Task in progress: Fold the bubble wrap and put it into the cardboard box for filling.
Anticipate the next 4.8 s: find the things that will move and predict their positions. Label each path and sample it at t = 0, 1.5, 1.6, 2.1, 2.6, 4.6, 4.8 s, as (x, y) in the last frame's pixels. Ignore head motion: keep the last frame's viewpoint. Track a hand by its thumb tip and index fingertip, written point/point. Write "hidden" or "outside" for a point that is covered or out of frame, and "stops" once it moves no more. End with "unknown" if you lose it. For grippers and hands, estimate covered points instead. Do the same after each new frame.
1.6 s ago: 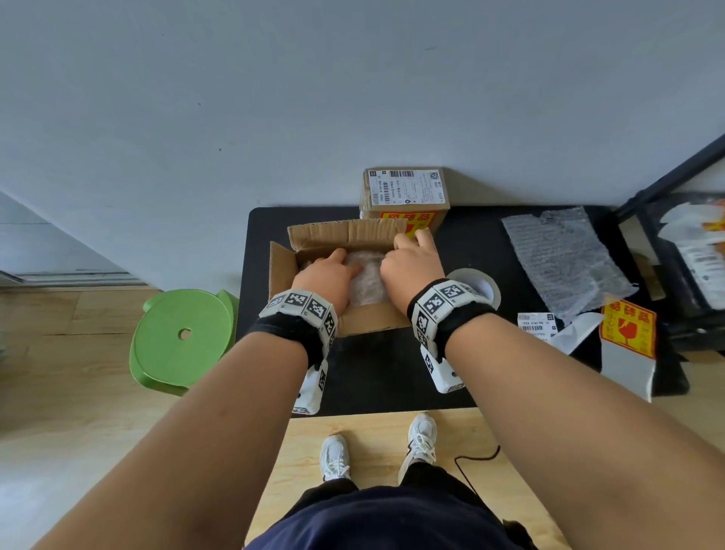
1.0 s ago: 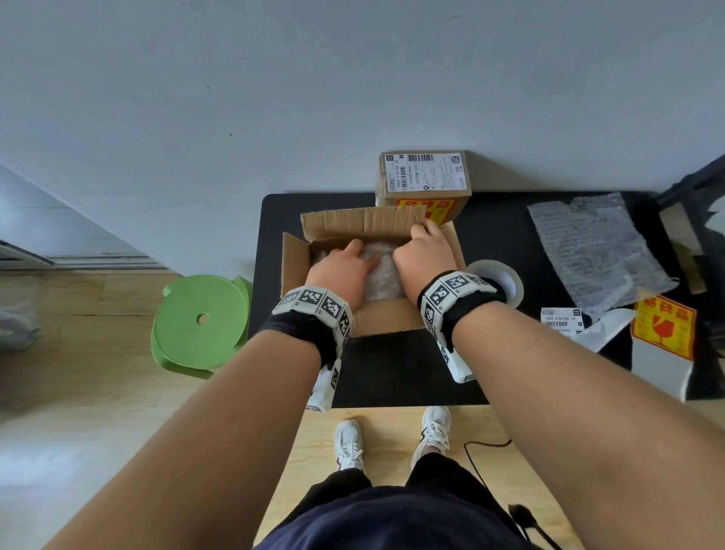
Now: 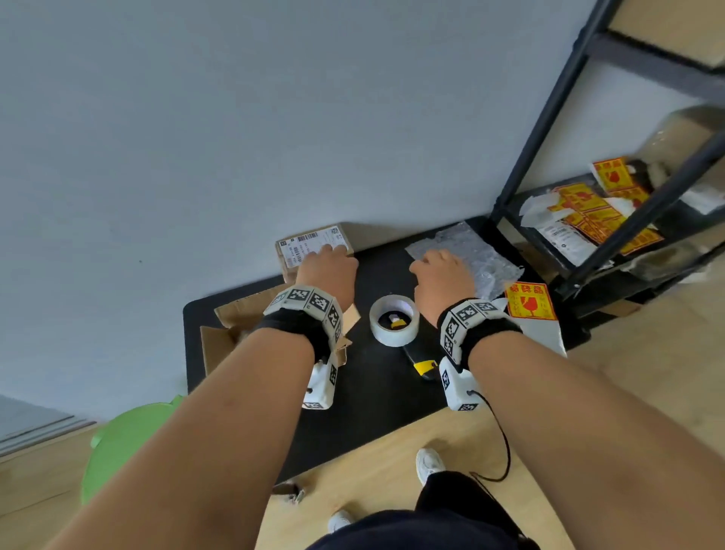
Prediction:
clear bubble wrap sheet: (476, 255) (446, 260) (444, 247) (423, 226) (414, 246) stops
left hand: (342, 278)/(351, 270) (438, 274)/(427, 274) (433, 267)/(419, 266) (401, 242)/(404, 240) (363, 249)/(359, 238) (382, 223)/(392, 223) (405, 239)/(400, 239)
right hand: (417, 287)/(413, 268) (486, 235)/(485, 238) (485, 227)/(486, 224) (464, 217)/(465, 211) (473, 215)/(458, 214) (434, 222)/(424, 225) (424, 216)/(418, 218)

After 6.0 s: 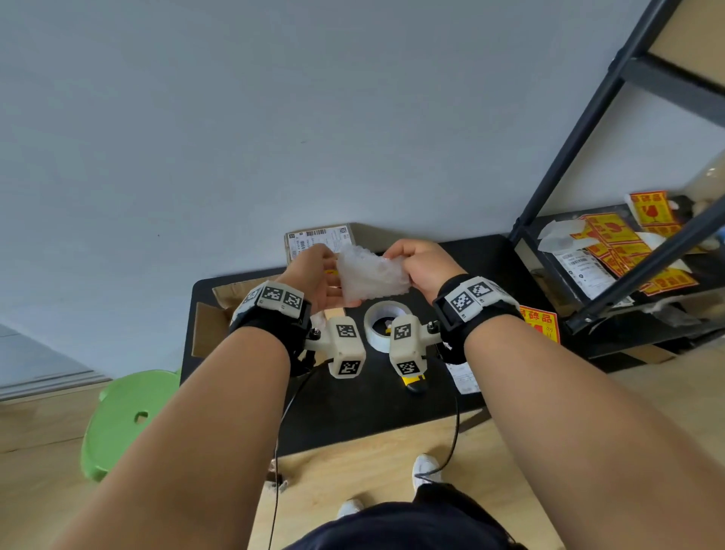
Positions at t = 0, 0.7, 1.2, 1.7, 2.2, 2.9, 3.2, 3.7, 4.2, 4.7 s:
clear bubble wrap sheet: (370, 274) (300, 308) (249, 300) (240, 328) (233, 331) (242, 336) (242, 334) (258, 321) stops
plain brown cardboard box: (229, 312) (229, 312) (273, 333) (284, 324) stops
left hand: (337, 258)/(354, 270) (293, 288)/(277, 279) (191, 334)/(194, 320) (197, 344)/(193, 323) (197, 342)/(193, 321) (197, 342)/(192, 319) (200, 333)/(196, 317) (222, 333)/(217, 320) (233, 342)/(243, 331) (273, 341)/(254, 344)
right hand: (411, 275)/(378, 267) (306, 296)/(312, 289) (253, 306)/(272, 290) (244, 337)/(259, 331) (244, 333)/(240, 310) (248, 347)/(240, 321) (252, 342)/(246, 311) (335, 304)/(346, 279) (313, 310)/(320, 290) (285, 340)/(315, 327)

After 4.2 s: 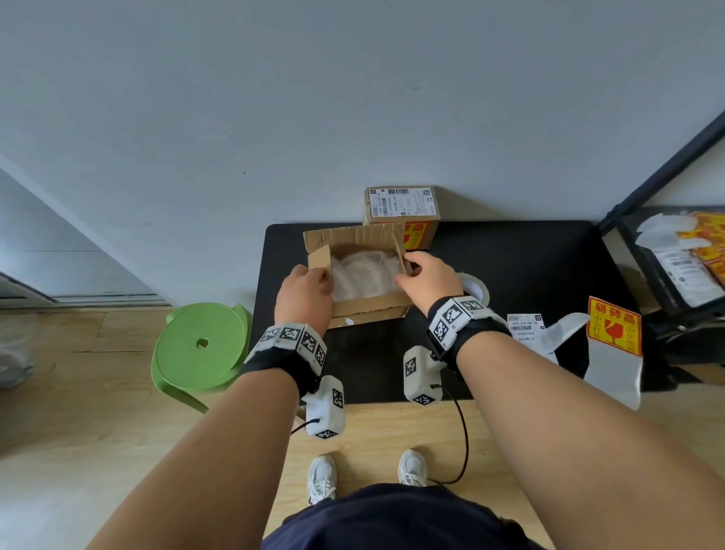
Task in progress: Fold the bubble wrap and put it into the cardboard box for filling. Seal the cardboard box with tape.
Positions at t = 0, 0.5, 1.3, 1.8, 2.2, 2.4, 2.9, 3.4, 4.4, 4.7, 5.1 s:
roll of clear packing tape: (471, 291) (471, 291) (471, 291) (471, 291) (471, 291) (471, 291) (471, 291) (471, 291) (465, 297) (476, 276) (492, 280)
left hand: (317, 291)/(325, 281) (359, 296)/(335, 296) (327, 277)/(331, 215) (334, 283)/(347, 271) (334, 282)/(342, 251) (322, 275)/(337, 244) (324, 265)/(335, 240) (365, 255)/(376, 241) (427, 324)/(430, 303) (443, 296)/(442, 289) (483, 271)/(481, 270)
right hand: (399, 271)/(405, 251) (371, 296)/(395, 289) (405, 283)/(400, 234) (404, 283)/(382, 256) (390, 283)/(380, 255) (377, 285)/(375, 256) (372, 284)/(373, 256) (447, 272)/(443, 250) (476, 315)/(466, 315) (486, 286)/(476, 292) (497, 275)/(494, 274)

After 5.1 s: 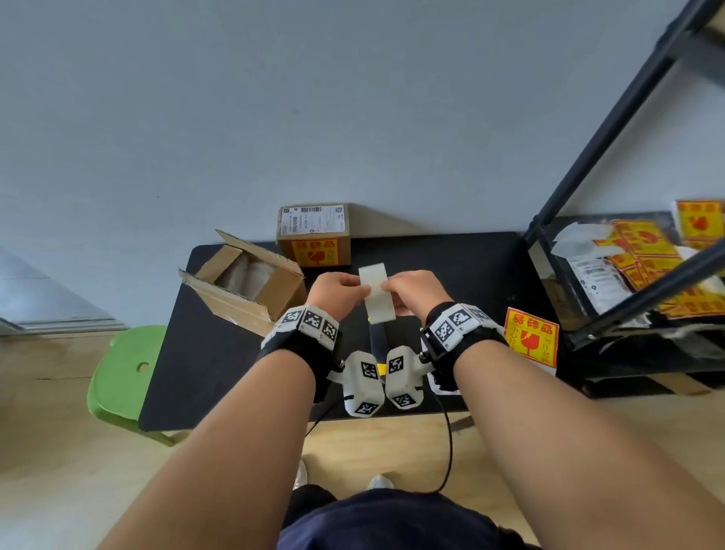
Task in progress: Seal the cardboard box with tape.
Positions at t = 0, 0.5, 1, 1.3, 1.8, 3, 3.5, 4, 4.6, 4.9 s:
roll of clear packing tape: (377, 294) (388, 283) (387, 283) (391, 274) (384, 267) (386, 268) (399, 266) (392, 277) stops
left hand: (366, 285)/(368, 284) (382, 279)/(376, 266) (379, 267)/(374, 263) (385, 278)/(384, 265) (379, 257)/(376, 256) (385, 249)/(381, 251) (389, 267)/(390, 254) (385, 271)/(381, 259) (385, 267)/(383, 259) (380, 260)/(377, 258)
right hand: (382, 289)/(379, 288) (398, 273)/(392, 276) (395, 276)/(393, 281) (398, 266)/(393, 272) (400, 273)/(389, 270) (401, 274)/(389, 271) (404, 266)/(398, 266) (399, 280)/(389, 274) (403, 272)/(392, 271) (399, 272)/(392, 272)

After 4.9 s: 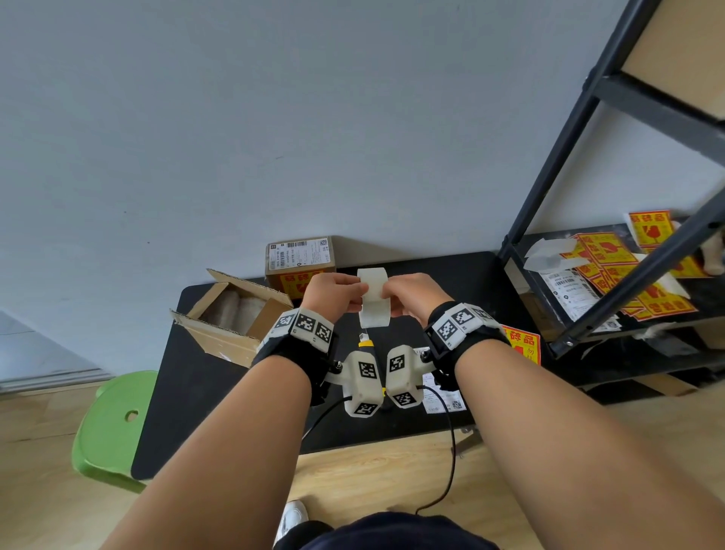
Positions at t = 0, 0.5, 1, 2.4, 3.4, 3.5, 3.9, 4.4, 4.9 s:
roll of clear packing tape: (374, 297) (377, 289) (379, 291) (382, 289) (376, 287) (377, 288) (381, 294) (386, 303) (396, 323)
left hand: (365, 286)/(362, 284) (373, 287)/(371, 282) (376, 284)/(375, 283) (380, 281)/(379, 273) (368, 276)/(360, 275) (365, 273)/(355, 269) (364, 274)/(365, 270) (358, 280)/(359, 281) (360, 286)/(363, 289)
right hand: (383, 296)/(377, 297) (384, 283)/(379, 285) (385, 282)/(380, 287) (394, 279)/(387, 287) (392, 294)/(380, 284) (390, 296)/(377, 286) (383, 295)/(375, 284) (384, 287)/(379, 288) (382, 293)/(393, 288)

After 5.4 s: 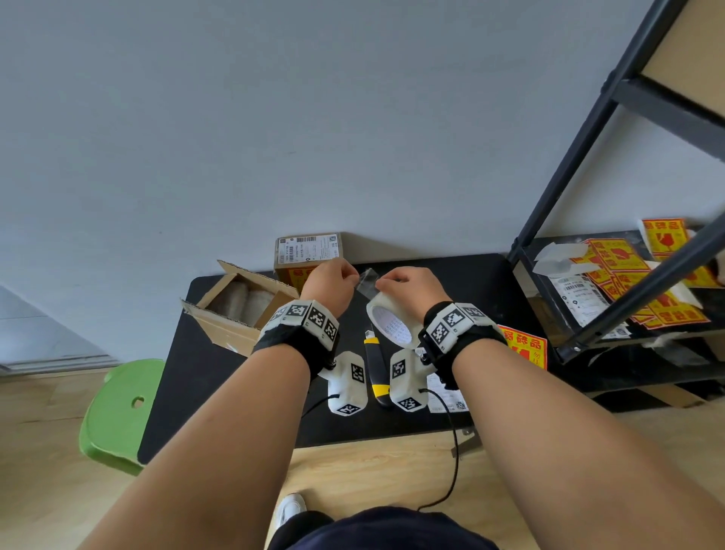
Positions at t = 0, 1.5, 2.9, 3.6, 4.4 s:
roll of clear packing tape: (392, 320) (274, 304) (261, 302) (251, 295) (247, 302)
left hand: (353, 273)/(356, 275) (208, 303)/(217, 287) (217, 302)/(234, 285) (221, 271)/(214, 280) (191, 275)/(170, 289)
right hand: (380, 280)/(376, 285) (270, 275)/(271, 283) (256, 267)/(256, 279) (228, 257)/(247, 269) (213, 276)/(238, 285)

